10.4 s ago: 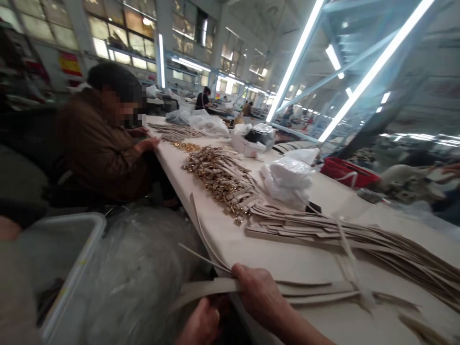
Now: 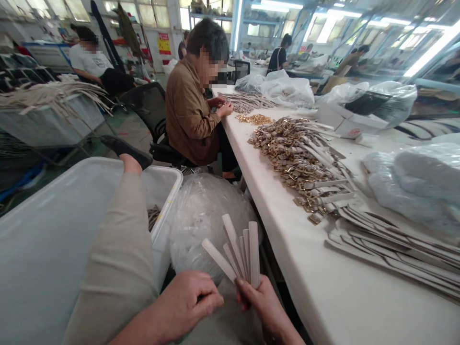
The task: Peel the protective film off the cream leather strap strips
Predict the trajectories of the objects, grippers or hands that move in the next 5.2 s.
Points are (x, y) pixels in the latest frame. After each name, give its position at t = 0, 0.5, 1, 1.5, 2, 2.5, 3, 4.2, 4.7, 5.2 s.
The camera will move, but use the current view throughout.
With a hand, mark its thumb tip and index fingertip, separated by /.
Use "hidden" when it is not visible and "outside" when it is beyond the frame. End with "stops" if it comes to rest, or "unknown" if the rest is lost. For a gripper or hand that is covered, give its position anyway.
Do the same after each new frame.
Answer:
bunch of cream leather straps: (244, 268) (253, 272) (253, 272) (230, 279) (233, 264) (240, 259) (257, 268) (212, 256) (211, 257) (235, 250)
translucent plastic film strip: hidden hidden hidden (202, 283) (205, 293) (206, 278) (196, 258) (179, 309) (188, 299) (88, 279)
left hand: (221, 304)/(217, 324) (211, 240)/(207, 248) (205, 252)/(198, 258) (210, 292)/(211, 306) (200, 319)/(199, 328) (207, 285)/(200, 298) (170, 255)/(174, 249) (188, 269)/(200, 298) (192, 307)/(198, 295) unknown
right hand: (236, 276)/(239, 300) (247, 277)/(247, 298) (246, 274)/(248, 292) (222, 281)/(215, 280) (223, 268)/(220, 269) (228, 264)/(226, 269) (247, 271)/(238, 265) (202, 277)/(197, 277) (206, 274)/(202, 275) (222, 258)/(219, 276)

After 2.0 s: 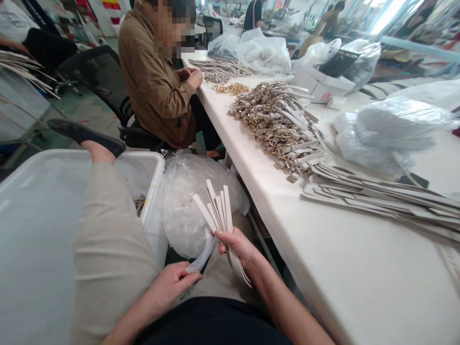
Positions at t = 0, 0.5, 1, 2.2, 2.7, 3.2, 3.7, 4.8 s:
bunch of cream leather straps: (224, 228) (229, 222) (245, 225) (202, 222) (202, 224) (223, 215) (195, 251) (143, 273)
translucent plastic film strip: (202, 256) (201, 244) (188, 229) (177, 271) (185, 263) (74, 268) outside (73, 296)
left hand: (200, 276)/(201, 283) (202, 249)/(198, 261) (161, 231)/(165, 227) (181, 238)/(197, 259) (190, 267)/(195, 258) unknown
right hand: (215, 232)/(212, 234) (219, 228)/(218, 233) (236, 229)/(228, 227) (195, 240)/(190, 243) (199, 239)/(196, 241) (212, 223)/(212, 239) (182, 266)/(200, 279) (135, 288)/(151, 298)

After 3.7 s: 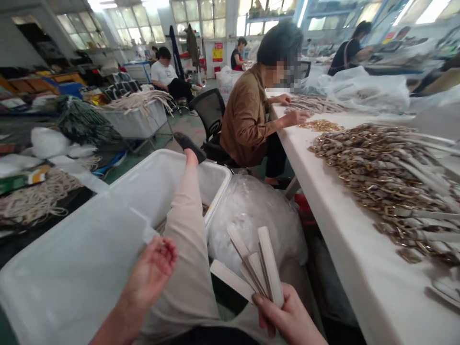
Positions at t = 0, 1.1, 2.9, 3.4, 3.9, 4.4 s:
bunch of cream leather straps: (262, 283) (208, 274) (217, 276) (204, 267) (219, 270) (246, 268)
translucent plastic film strip: (119, 203) (163, 261) (152, 266) (152, 262) (161, 259) (168, 261)
left hand: (165, 247)/(167, 245) (186, 273)/(185, 273) (179, 275)/(184, 270) (185, 274)/(190, 269) (190, 272)/(194, 266) (193, 274)/(194, 267)
right hand: (252, 292)/(260, 317) (201, 284)/(210, 302) unknown

